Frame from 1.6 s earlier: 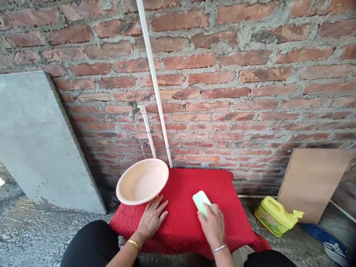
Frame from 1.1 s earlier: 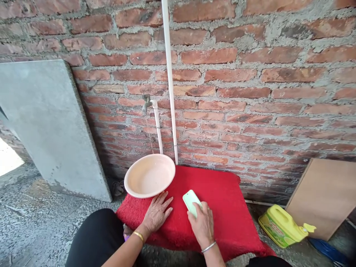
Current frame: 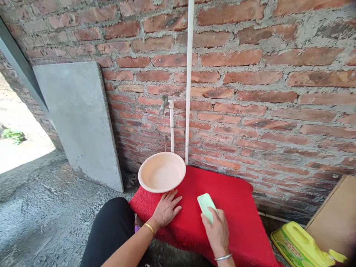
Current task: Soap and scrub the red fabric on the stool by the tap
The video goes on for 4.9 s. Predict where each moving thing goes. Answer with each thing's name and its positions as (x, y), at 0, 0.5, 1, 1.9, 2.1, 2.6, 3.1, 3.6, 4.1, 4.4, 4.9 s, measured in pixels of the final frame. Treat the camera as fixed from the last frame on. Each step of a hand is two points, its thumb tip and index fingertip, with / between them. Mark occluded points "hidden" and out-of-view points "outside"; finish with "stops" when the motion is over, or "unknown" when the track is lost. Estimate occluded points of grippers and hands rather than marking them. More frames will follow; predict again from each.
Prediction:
light green scrub brush: (208, 208) (224, 208) (223, 208) (194, 212) (213, 209) (210, 209) (205, 209) (199, 213) (202, 210) (223, 209) (198, 194)
right hand: (204, 213)/(208, 208) (218, 212)/(223, 208) (218, 212)/(223, 209) (192, 218)/(194, 212) (208, 214)/(212, 209) (205, 215)/(209, 209) (201, 217)/(205, 211) (196, 219)/(199, 213) (199, 217)/(203, 211) (217, 212)/(223, 208) (195, 197)/(198, 195)

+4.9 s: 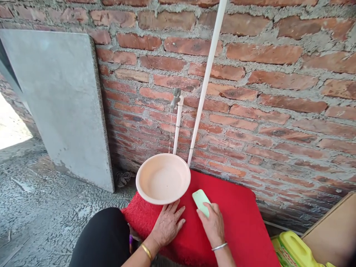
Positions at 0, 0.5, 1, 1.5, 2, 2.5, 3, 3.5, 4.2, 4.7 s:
light green scrub brush: (202, 203) (198, 198) (245, 213) (241, 218) (221, 205) (205, 212) (210, 211) (226, 214) (225, 233) (236, 240)
right hand: (200, 208)/(202, 204) (195, 203)/(197, 199) (242, 213)/(245, 213) (239, 222)/(242, 219) (220, 212)/(222, 206) (204, 218)/(205, 211) (207, 218)/(211, 211) (222, 218)/(226, 213) (221, 243)/(224, 232) (231, 247)/(234, 238)

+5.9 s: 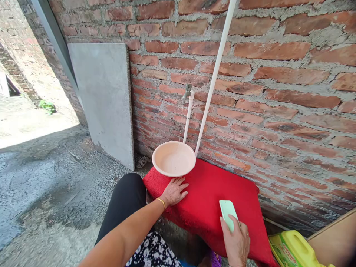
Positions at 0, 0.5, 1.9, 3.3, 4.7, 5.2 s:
light green scrub brush: (229, 215) (210, 207) (230, 216) (204, 201) (212, 189) (204, 179)
right hand: (223, 219)/(229, 215) (205, 212)/(210, 208) (224, 219)/(229, 216) (201, 205)/(204, 200) (209, 194)/(213, 190) (203, 183)/(206, 180)

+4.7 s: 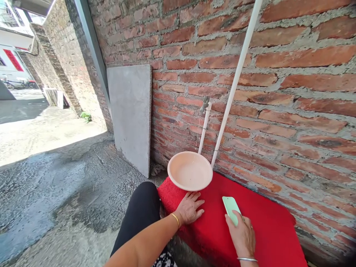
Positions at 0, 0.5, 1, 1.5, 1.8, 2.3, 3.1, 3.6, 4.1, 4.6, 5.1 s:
light green scrub brush: (233, 211) (222, 196) (221, 194) (258, 214) (234, 204) (238, 202) stops
left hand: (204, 212)/(204, 201) (203, 211)/(204, 201) (202, 211)/(204, 202) (203, 211)/(204, 202) (203, 216)/(207, 208) (195, 169)/(193, 166) (239, 214)/(239, 220) outside outside outside outside
right hand: (229, 216)/(233, 212) (222, 202)/(225, 198) (219, 199)/(223, 196) (251, 214)/(257, 215) (231, 207)/(234, 205) (234, 205)/(237, 203) stops

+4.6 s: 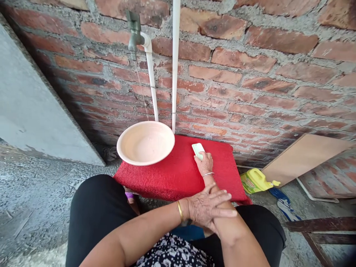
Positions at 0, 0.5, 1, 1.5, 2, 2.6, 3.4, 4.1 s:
light green scrub brush: (199, 151) (199, 151) (199, 152) (192, 158) (174, 161) (174, 163) (193, 169) (191, 168)
left hand: (221, 236)/(233, 215) outside/(252, 265) (192, 188)/(193, 171) (166, 178)/(167, 174) (157, 175)/(158, 176) (160, 174)/(164, 166) (178, 172)/(174, 161) (179, 170)/(176, 159)
right hand: (196, 156)/(199, 154) (196, 156)/(199, 154) (196, 156)/(199, 153) (188, 161)/(192, 159) (169, 160)/(174, 160) (172, 163)/(174, 161) (193, 171)/(196, 166) (188, 165)/(192, 166)

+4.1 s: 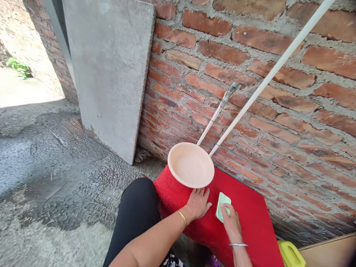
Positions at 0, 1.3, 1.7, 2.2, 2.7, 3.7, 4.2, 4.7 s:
light green scrub brush: (223, 208) (218, 211) (241, 222) (233, 219) (226, 220) (229, 230) (226, 229) (243, 237)
left hand: (211, 205)/(208, 190) (204, 208)/(203, 194) (203, 207)/(202, 193) (195, 200)/(201, 192) (193, 198)/(199, 192) (193, 199)/(199, 194) (194, 201)/(198, 197) (194, 201)/(198, 199)
right hand: (223, 203)/(222, 205) (215, 216)/(217, 206) (234, 224)/(237, 217) (228, 223)/(231, 215) (222, 226)/(223, 215) (227, 242)/(226, 227) (225, 241)/(223, 225) (243, 249)/(240, 235)

